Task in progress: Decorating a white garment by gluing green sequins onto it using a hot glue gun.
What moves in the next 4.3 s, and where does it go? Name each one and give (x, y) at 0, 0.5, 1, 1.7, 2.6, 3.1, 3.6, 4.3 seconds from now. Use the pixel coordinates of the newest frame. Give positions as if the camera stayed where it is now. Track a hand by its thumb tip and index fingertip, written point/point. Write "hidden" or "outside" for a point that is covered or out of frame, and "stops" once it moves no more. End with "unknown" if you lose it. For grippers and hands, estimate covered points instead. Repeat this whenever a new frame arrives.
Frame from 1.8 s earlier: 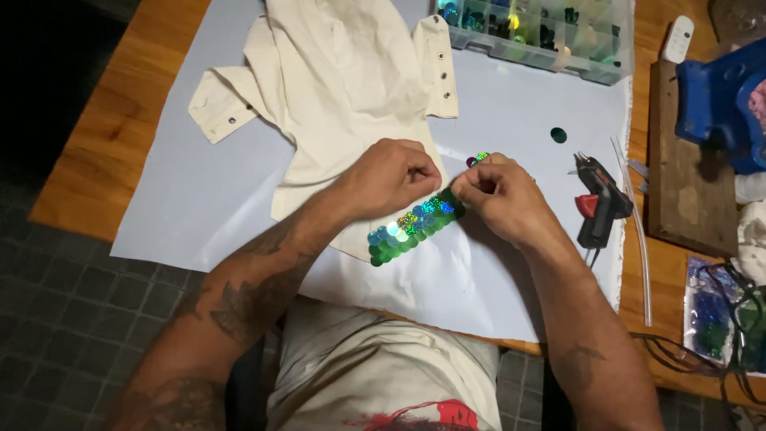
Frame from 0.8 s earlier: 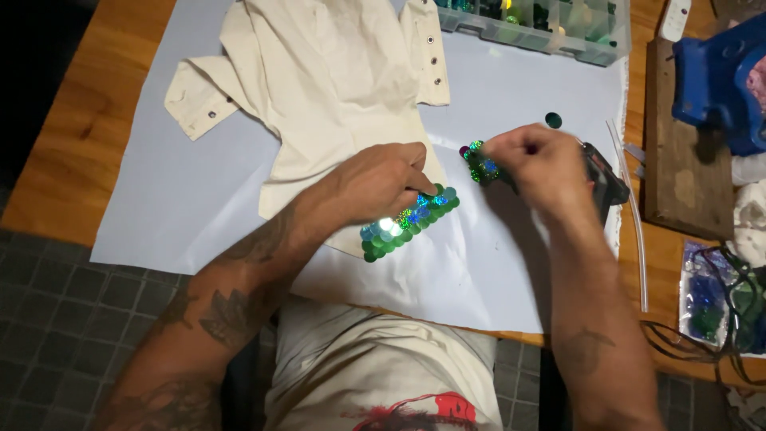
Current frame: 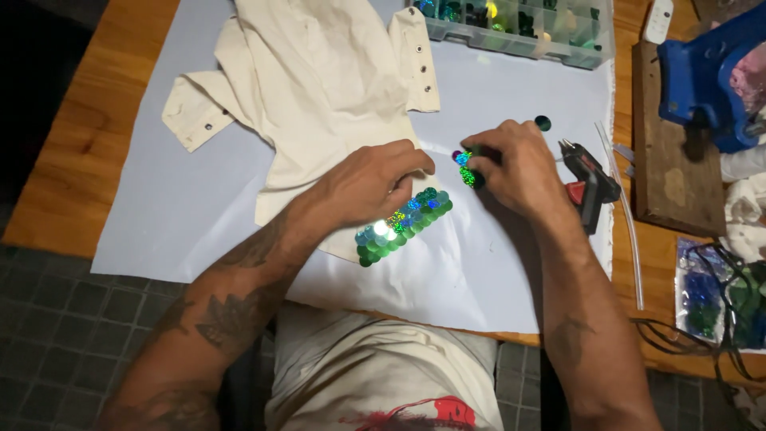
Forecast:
left hand: (408, 174)/(428, 175) (409, 174)/(426, 173) (411, 172)/(428, 171) (413, 173)/(426, 170) (412, 173)/(428, 175) (416, 175)/(430, 175) (428, 169)/(438, 173) (430, 171)/(439, 171)
right hand: (470, 162)/(465, 141) (467, 182)/(475, 165) (473, 175)/(476, 165) (493, 178)/(492, 166) (466, 173)/(473, 163) (478, 133)/(481, 123) (475, 143)/(479, 138) (474, 164)/(481, 153)

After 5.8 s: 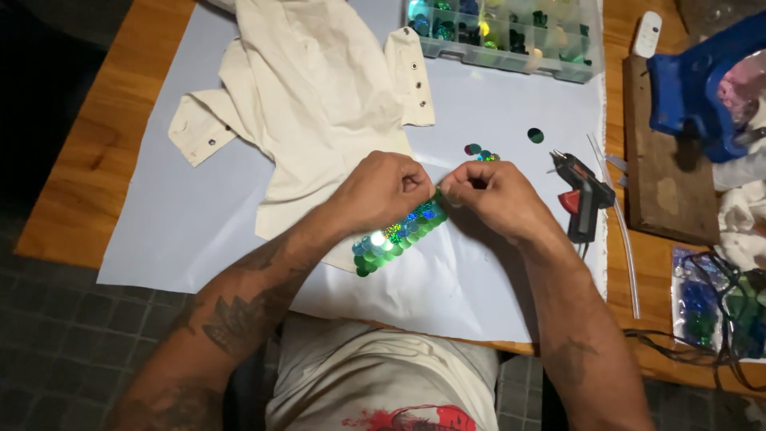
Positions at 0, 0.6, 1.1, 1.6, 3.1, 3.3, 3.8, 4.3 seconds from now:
left hand: (424, 186)/(422, 200) (399, 200)/(418, 201) (402, 207)/(424, 203) (402, 196)/(427, 199) (359, 271)/(376, 240) (360, 280)/(373, 243) (366, 295)/(369, 249) (319, 281)/(322, 237)
right hand: (442, 195)/(443, 196) (443, 197)/(445, 206) (442, 196)/(446, 203) (473, 177)/(473, 180) (405, 253)/(384, 232) (394, 251)/(378, 233) (446, 239)/(412, 212) (415, 253)/(384, 233)

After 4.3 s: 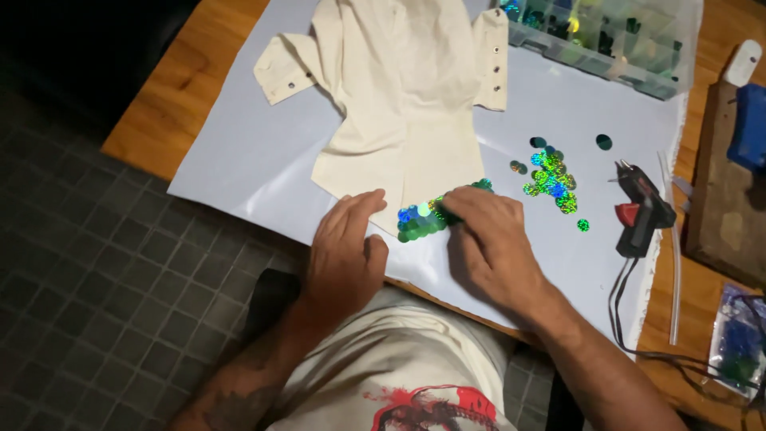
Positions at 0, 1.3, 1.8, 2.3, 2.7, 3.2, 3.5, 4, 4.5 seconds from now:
green glitter sequin: hidden hidden hidden (476, 159) (475, 166) (480, 169) (494, 166) (481, 164) (480, 175)
left hand: (369, 235)/(382, 194) (358, 218)/(320, 180) (375, 145)/(355, 127) (363, 101)/(359, 70) (360, 121)/(360, 91) (363, 133)/(359, 103) (379, 146)/(368, 123) (364, 147)/(354, 133) (364, 134)/(355, 109)
right hand: (467, 228)/(441, 203) (454, 212)/(436, 195) (465, 147)/(477, 145) (479, 134)/(493, 123) (484, 140)/(496, 126) (485, 141)/(495, 130) (489, 140)/(493, 124) (483, 141)/(490, 125) (483, 154)/(482, 138)

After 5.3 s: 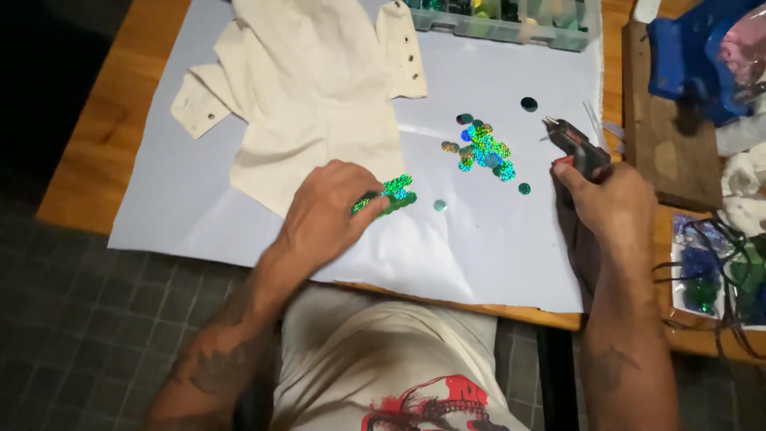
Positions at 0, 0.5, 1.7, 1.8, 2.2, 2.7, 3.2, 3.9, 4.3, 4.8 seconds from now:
black hot glue gun: (586, 158) (594, 150) (459, 171) (459, 172) (459, 172) (504, 186) (537, 184) (489, 189) (461, 172) (459, 173)
green glitter sequin: (406, 180) (406, 180) (406, 180) (406, 180) (406, 180) (406, 180) (410, 182) (418, 157) (409, 153) (408, 161)
left hand: (387, 201)/(379, 192) (398, 239)/(400, 199) (404, 249)/(399, 201) (404, 247)/(399, 200) (404, 249)/(399, 200) (401, 251)/(398, 203) (393, 172)/(384, 168) (411, 150)/(410, 158) (403, 150)/(399, 152) (401, 160)/(399, 159)
right hand: (558, 164)/(590, 192) (566, 191)/(569, 179) (449, 176)/(482, 213) (451, 176)/(481, 214) (448, 179)/(483, 213) (497, 200)/(494, 216) (523, 196)/(534, 204) (484, 199)/(512, 223) (462, 180)/(477, 201) (455, 179)/(486, 211)

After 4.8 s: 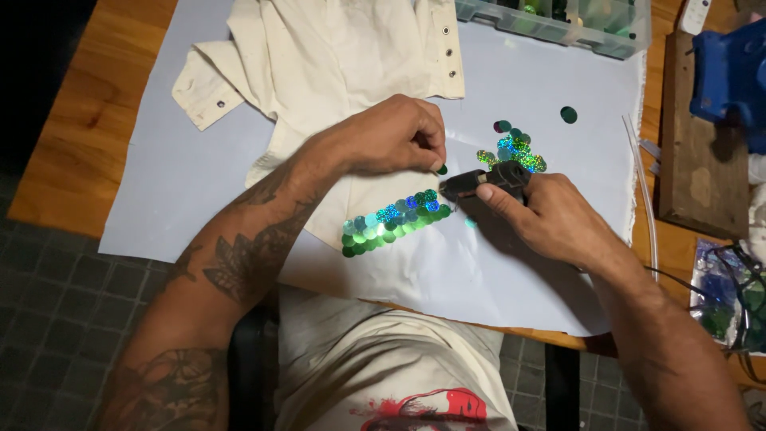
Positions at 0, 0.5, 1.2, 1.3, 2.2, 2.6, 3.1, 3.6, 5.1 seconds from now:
black hot glue gun: (491, 182) (558, 186) (595, 167) (599, 174) stops
teal sequin: (470, 221) (470, 221) (470, 221) (470, 221) hidden hidden (470, 221) (447, 197) (440, 195)
green glitter sequin: (442, 169) (441, 183) (443, 185) (447, 184) (445, 186) (444, 178) (440, 170) (436, 176) (431, 174)
left hand: (437, 168)/(434, 166) (429, 172)/(431, 183) (432, 176)/(428, 183) (435, 176)/(438, 178) (433, 166)/(434, 170) (440, 171)/(430, 176) (438, 161)/(428, 171) (434, 170)/(425, 175) (427, 169)/(421, 178)
right hand: (492, 192)/(520, 227) (550, 197)/(560, 208) (564, 202)/(582, 158) (493, 204)/(498, 188) (455, 185)/(452, 188) (460, 181)/(462, 187) (473, 229)/(468, 210) (454, 193)/(455, 195) (441, 192)/(446, 194)

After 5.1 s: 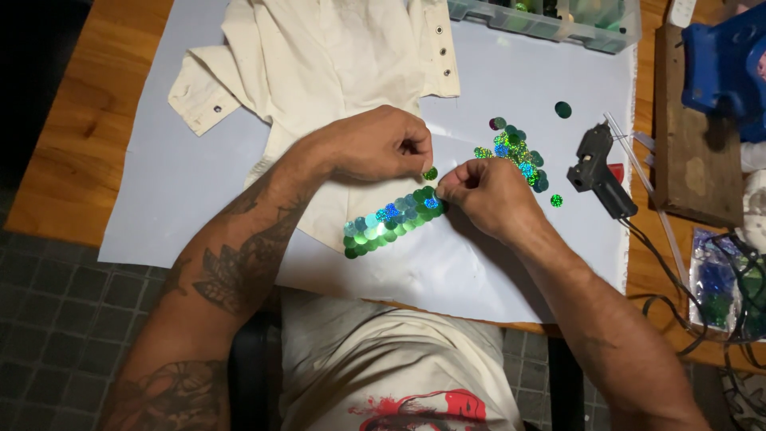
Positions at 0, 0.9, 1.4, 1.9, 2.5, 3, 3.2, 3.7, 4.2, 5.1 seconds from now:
green glitter sequin: (430, 174) (430, 172) (437, 177) (437, 179) (439, 182) (437, 187) stops
left hand: (426, 169)/(419, 178) (430, 168)/(415, 175) (440, 170)/(420, 175) (433, 163)/(428, 175) (428, 169)/(424, 165) (423, 169)/(422, 166) (424, 173)/(423, 169) (430, 175)/(418, 177) (427, 170)/(421, 175) (425, 163)/(421, 162)
right hand: (439, 191)/(444, 193) (441, 196)/(450, 191) (448, 179)/(453, 174) (444, 180)/(446, 177) (449, 182)/(451, 181) (444, 185)/(447, 186) (444, 184)/(446, 186) (447, 188)/(446, 190) stops

